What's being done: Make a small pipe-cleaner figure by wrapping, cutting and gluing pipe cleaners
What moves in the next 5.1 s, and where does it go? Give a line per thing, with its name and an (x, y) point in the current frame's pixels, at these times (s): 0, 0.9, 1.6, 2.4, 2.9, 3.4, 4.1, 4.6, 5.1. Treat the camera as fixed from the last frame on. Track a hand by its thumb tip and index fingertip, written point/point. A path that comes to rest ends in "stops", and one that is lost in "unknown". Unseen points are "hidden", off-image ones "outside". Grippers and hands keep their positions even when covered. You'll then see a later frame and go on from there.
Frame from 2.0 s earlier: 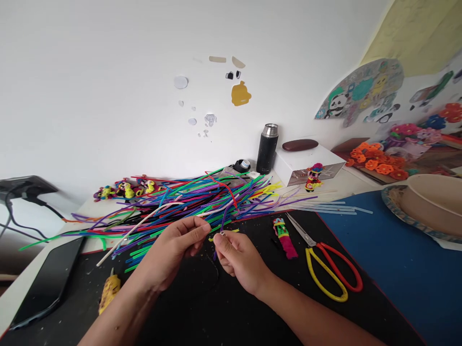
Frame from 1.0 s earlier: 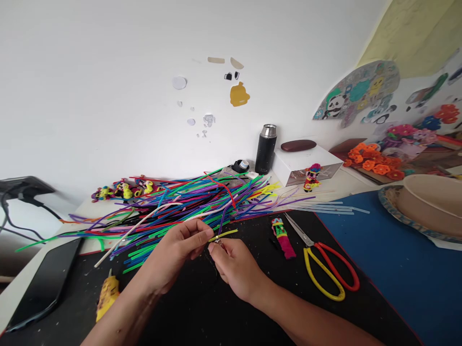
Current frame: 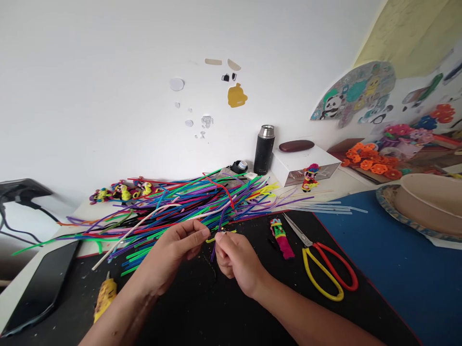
left hand: (213, 227)/(204, 241) (217, 232)/(208, 242) (218, 232)/(212, 233) (215, 230)/(209, 237) (213, 228)/(207, 233) (209, 228)/(200, 240) (207, 228)/(195, 245) (214, 230)/(208, 239) (214, 230)/(207, 241)
right hand: (213, 230)/(224, 252) (213, 230)/(222, 239) stops

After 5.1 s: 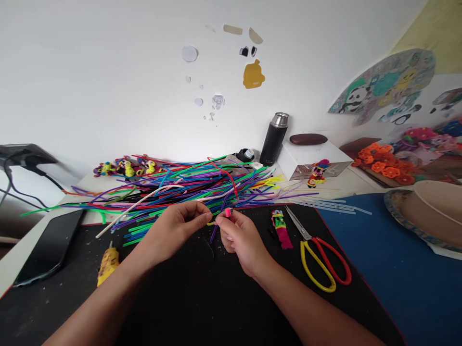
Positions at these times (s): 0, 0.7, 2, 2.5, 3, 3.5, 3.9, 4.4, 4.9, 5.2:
small pink pipe-cleaner figure piece: (228, 212) (266, 188) (268, 187) (268, 187) (266, 188) (264, 188) (257, 191) (234, 206) (228, 213) (230, 211)
left hand: (217, 214)/(208, 223) (245, 228)/(240, 234) (232, 220)/(230, 223) (225, 237)/(218, 244) (232, 247)/(221, 257) (231, 248)/(231, 251) (222, 224)/(217, 228) (208, 216)/(203, 222) (215, 223)/(210, 230) (211, 217)/(207, 220)
right hand: (215, 217)/(223, 223) (251, 188)/(253, 196) (252, 187)/(255, 197) (251, 187)/(256, 197) (250, 187)/(254, 197) (249, 190)/(252, 199) (241, 194)/(244, 201) (221, 208)/(228, 219) (214, 217)/(219, 224) (217, 214)/(224, 223)

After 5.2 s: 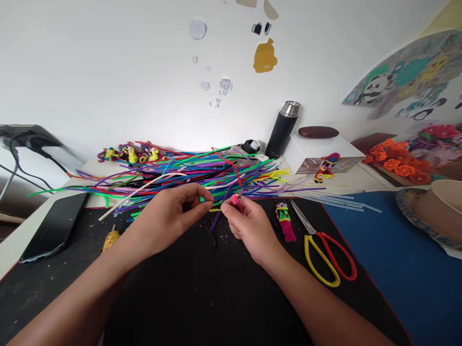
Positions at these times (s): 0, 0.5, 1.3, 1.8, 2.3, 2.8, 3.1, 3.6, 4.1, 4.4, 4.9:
small pink pipe-cleaner figure piece: (235, 200) (234, 200) (228, 208) (224, 213) (222, 215) (220, 213) (220, 214) (226, 208) (236, 201) (234, 204) (236, 201)
left hand: (214, 205)/(210, 208) (218, 209)/(213, 216) (209, 190)/(204, 197) (214, 198)/(211, 204) (218, 202)/(214, 209) (219, 204)/(214, 211) (220, 205)/(216, 211) (217, 202)/(212, 206) (217, 204)/(212, 209) (219, 209)/(214, 216) (217, 209)/(215, 209)
right hand: (221, 202)/(228, 213) (219, 205)/(228, 213) (223, 200)/(220, 224) (212, 209)/(226, 231) (209, 214)/(224, 234) (208, 216)/(223, 233) (207, 215)/(222, 234) (219, 205)/(227, 227) (223, 200)/(228, 212) (220, 204)/(228, 213) (221, 205)/(227, 213)

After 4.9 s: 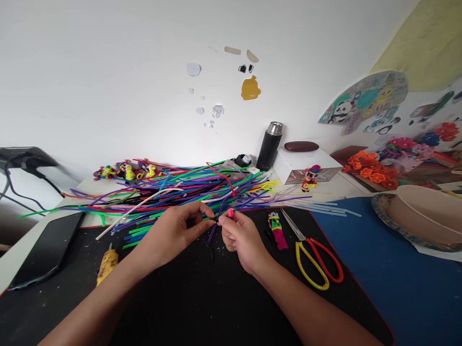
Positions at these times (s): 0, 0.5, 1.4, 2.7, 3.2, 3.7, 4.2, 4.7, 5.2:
small pink pipe-cleaner figure piece: (231, 212) (229, 214) (218, 226) (216, 227) (219, 223) (233, 211) (226, 216) (263, 193) (273, 187)
left hand: (214, 221)/(212, 222) (215, 224)/(213, 229) (218, 217)/(209, 222) (223, 221)/(212, 228) (220, 219)/(210, 223) (213, 218)/(206, 224) (215, 221)/(210, 229) (224, 229)/(219, 233) (247, 230)/(247, 234)
right hand: (217, 217)/(223, 224) (215, 218)/(222, 226) (211, 224)/(218, 245) (204, 228)/(220, 248) (209, 222)/(222, 241) (220, 211)/(223, 222) (213, 219)/(218, 226) (248, 191)/(247, 200) (259, 182)/(256, 193)

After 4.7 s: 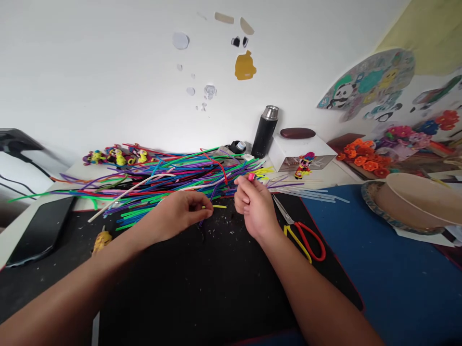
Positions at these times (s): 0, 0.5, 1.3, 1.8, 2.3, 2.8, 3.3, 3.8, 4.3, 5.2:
small pink pipe-cleaner figure piece: (251, 177) (262, 171) (254, 174) (268, 168) (275, 166) (270, 168) (271, 168) (257, 173) (233, 185) (256, 176)
left hand: (213, 212)/(209, 217) (237, 214)/(237, 218) (233, 209)/(228, 216) (236, 203)/(236, 206) (250, 210)/(249, 212) (257, 207)/(257, 211) (220, 191)/(219, 194) (206, 191)/(207, 189) (207, 190)/(206, 188) (200, 183)/(199, 187)
right hand: (236, 174)/(236, 185) (247, 166)/(245, 177) (240, 167)/(238, 181) (255, 160)/(251, 171) (261, 157)/(256, 167) (255, 162)/(254, 173) (256, 163)/(254, 174) (242, 171)/(243, 182) (221, 183)/(221, 194) (241, 172)/(242, 185)

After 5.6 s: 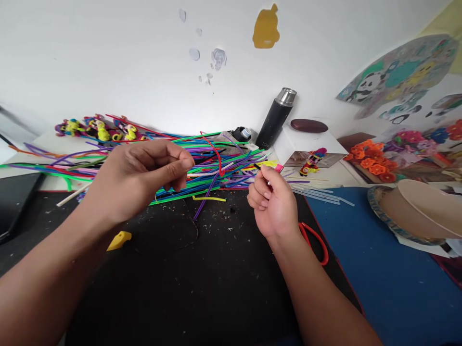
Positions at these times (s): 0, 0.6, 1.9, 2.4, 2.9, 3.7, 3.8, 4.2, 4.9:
small pink pipe-cleaner figure piece: (279, 168) (280, 168) (265, 173) (247, 180) (230, 189) (221, 194) (221, 193) (224, 192) (270, 170)
tiny black pipe-cleaner snippet: (257, 166) (259, 166) (244, 175) (222, 186) (211, 188) (205, 191) (205, 191) (207, 189) hidden
left hand: (192, 163)/(189, 173) (193, 160)/(189, 180) (195, 162)/(174, 193) (219, 189)/(216, 184) (216, 180)/(209, 192) (215, 181)/(203, 193) (217, 182)/(203, 193) (216, 181)/(206, 190) (209, 175)/(202, 183)
right hand: (259, 163)/(262, 181) (262, 163)/(262, 179) (246, 169)/(247, 189) (230, 176)/(228, 194) (212, 190)/(210, 201) (203, 196)/(204, 206) (203, 196)/(205, 206) (205, 195)/(208, 203) (250, 166)/(247, 176)

